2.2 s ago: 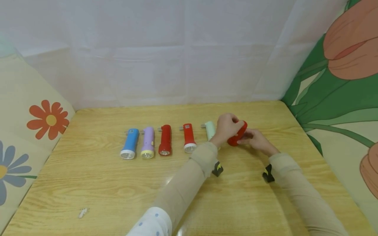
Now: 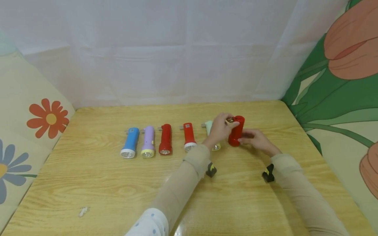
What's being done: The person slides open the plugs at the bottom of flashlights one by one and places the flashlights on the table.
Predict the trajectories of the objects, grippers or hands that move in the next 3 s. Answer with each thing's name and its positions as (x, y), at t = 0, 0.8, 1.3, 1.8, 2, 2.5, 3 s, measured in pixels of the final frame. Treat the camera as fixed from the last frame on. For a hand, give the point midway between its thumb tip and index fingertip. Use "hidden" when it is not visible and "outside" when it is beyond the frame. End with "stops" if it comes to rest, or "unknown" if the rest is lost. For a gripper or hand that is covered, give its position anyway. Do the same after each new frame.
left hand: (239, 121) (234, 118) (230, 118) (229, 121) (228, 123) (228, 126) (228, 126)

